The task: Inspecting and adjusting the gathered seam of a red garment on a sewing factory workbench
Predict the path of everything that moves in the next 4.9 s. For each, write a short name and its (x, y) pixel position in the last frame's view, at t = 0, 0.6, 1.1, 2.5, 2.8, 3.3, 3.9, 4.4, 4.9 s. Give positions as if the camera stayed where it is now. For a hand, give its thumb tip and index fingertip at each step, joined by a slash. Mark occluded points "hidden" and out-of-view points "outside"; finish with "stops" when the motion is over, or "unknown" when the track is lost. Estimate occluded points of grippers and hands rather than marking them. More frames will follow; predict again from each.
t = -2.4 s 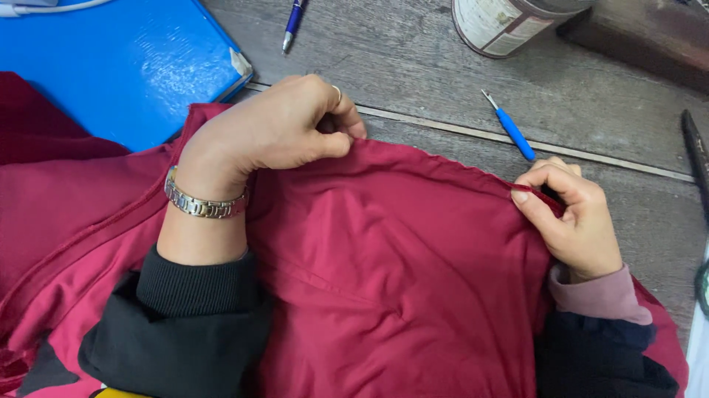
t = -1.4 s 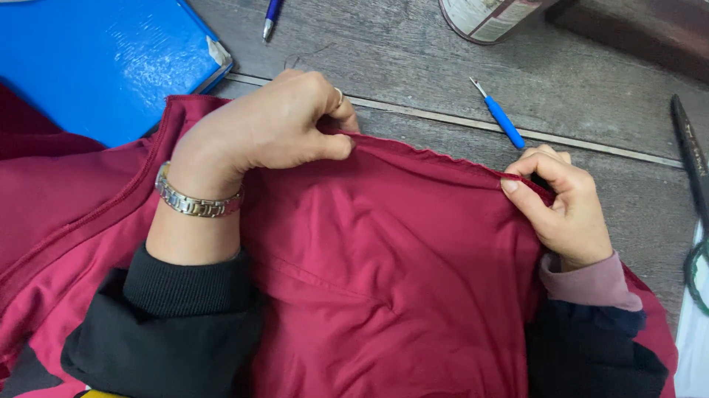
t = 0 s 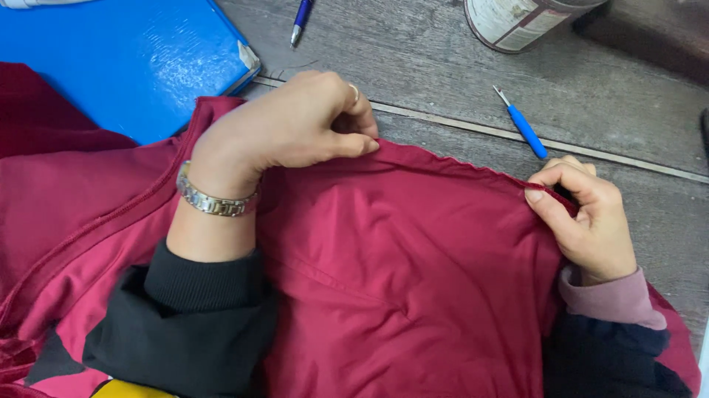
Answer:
left hand: (371, 145)/(363, 149) (327, 126)/(343, 132) (476, 190)/(471, 164) (446, 166)/(445, 166) (412, 154)/(414, 155) (430, 160)/(428, 158) (367, 154)/(366, 157) (387, 151)/(373, 140) (470, 178)/(490, 164)

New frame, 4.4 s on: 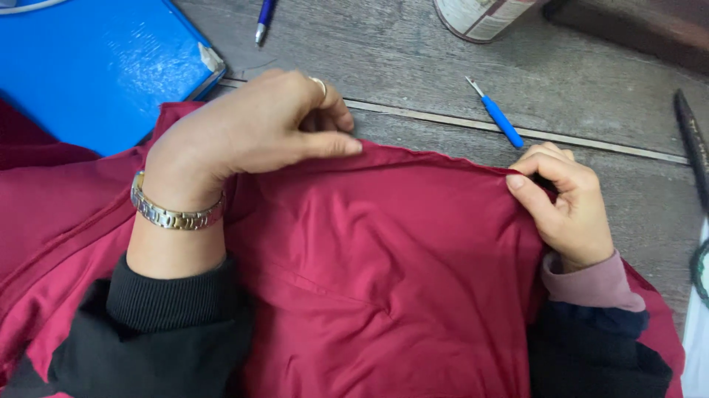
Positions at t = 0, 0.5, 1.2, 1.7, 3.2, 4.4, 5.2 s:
red garment: (343, 271) (359, 268) (360, 267) (359, 268) (357, 267) (348, 264) (341, 264)
left hand: (358, 149)/(345, 138) (445, 171)/(464, 157) (466, 185)/(462, 181) (453, 181)/(453, 174) (452, 175)/(446, 173) (373, 159)/(360, 159) (331, 149)/(320, 151)
right hand: (507, 175)/(511, 187) (504, 175)/(502, 188) (486, 190)/(485, 190) (496, 187)/(498, 194) (502, 183)/(508, 192) (518, 182)/(525, 192) (520, 182)/(525, 192)

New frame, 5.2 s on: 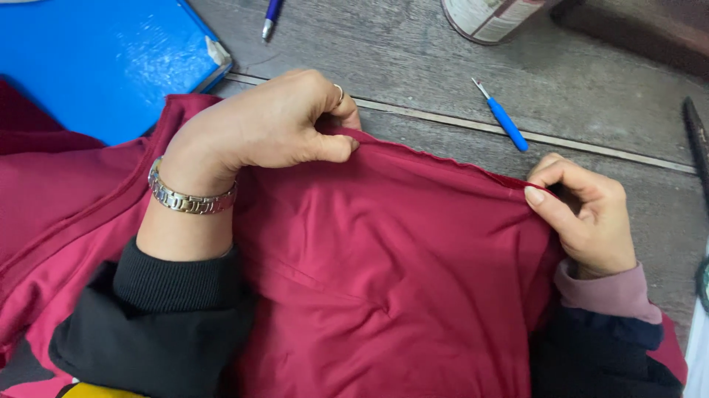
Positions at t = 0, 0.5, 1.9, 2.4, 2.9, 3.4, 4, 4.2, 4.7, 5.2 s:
red garment: (343, 265) (341, 267) (342, 267) (343, 268) (325, 278) (314, 287) (309, 294) (312, 293) (318, 283) (312, 277)
blue seam ripper: (503, 118) (503, 118) (503, 118) (503, 118) (503, 118) (503, 118) (503, 118) (503, 118) (503, 118) (489, 124)
left hand: (338, 150)/(327, 152) (316, 143)/(315, 146) (320, 134)/(323, 132) (316, 117)/(315, 127) (311, 130)/(294, 121) (320, 207)/(336, 151) (316, 195)/(323, 134) (314, 194)/(321, 134) (314, 188)/(310, 119) (314, 187)/(294, 112)
right hand: (528, 189)/(533, 200) (527, 189)/(531, 197) (524, 183)/(524, 189) (484, 203)/(495, 181) (494, 175)/(495, 169) (486, 177)/(499, 171) (495, 155)/(491, 169) (503, 158)/(495, 156) (490, 152)/(497, 148) (490, 146)/(498, 153)

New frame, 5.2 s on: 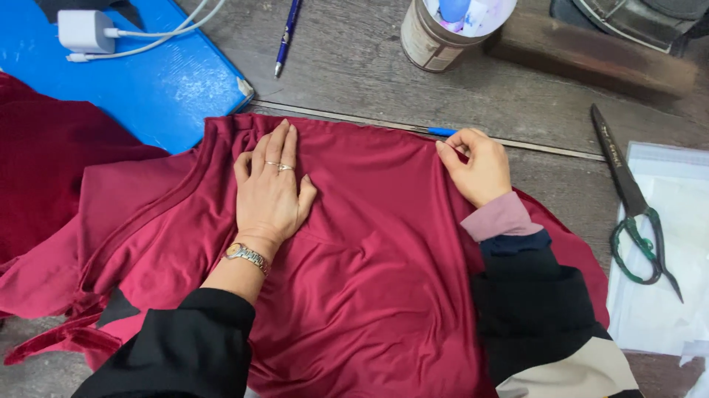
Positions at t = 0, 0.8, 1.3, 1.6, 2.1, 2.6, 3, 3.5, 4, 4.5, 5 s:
red garment: (310, 245) (315, 246) (317, 246) (315, 246) (316, 244) (313, 243) (312, 244) (313, 245) (301, 249) (296, 244) (245, 309)
left hand: (310, 180)/(294, 128) (310, 179)/(303, 136) (310, 179)/(303, 136) (309, 178)/(302, 136) (310, 179)/(303, 136) (309, 179)/(302, 135) (308, 180)/(302, 135) (310, 179)/(303, 134) (291, 159)/(276, 128) (253, 139)/(253, 126) (166, 295)/(183, 286)
right hand: (440, 147)/(447, 152) (431, 156)/(435, 141) (437, 147)/(438, 143) (430, 151)/(436, 146) (433, 143)/(438, 141) (433, 142)/(441, 144) (433, 143)/(442, 144) (433, 143)/(442, 145) (483, 184)/(491, 158) (528, 246)/(542, 230) (558, 326)/(562, 314)

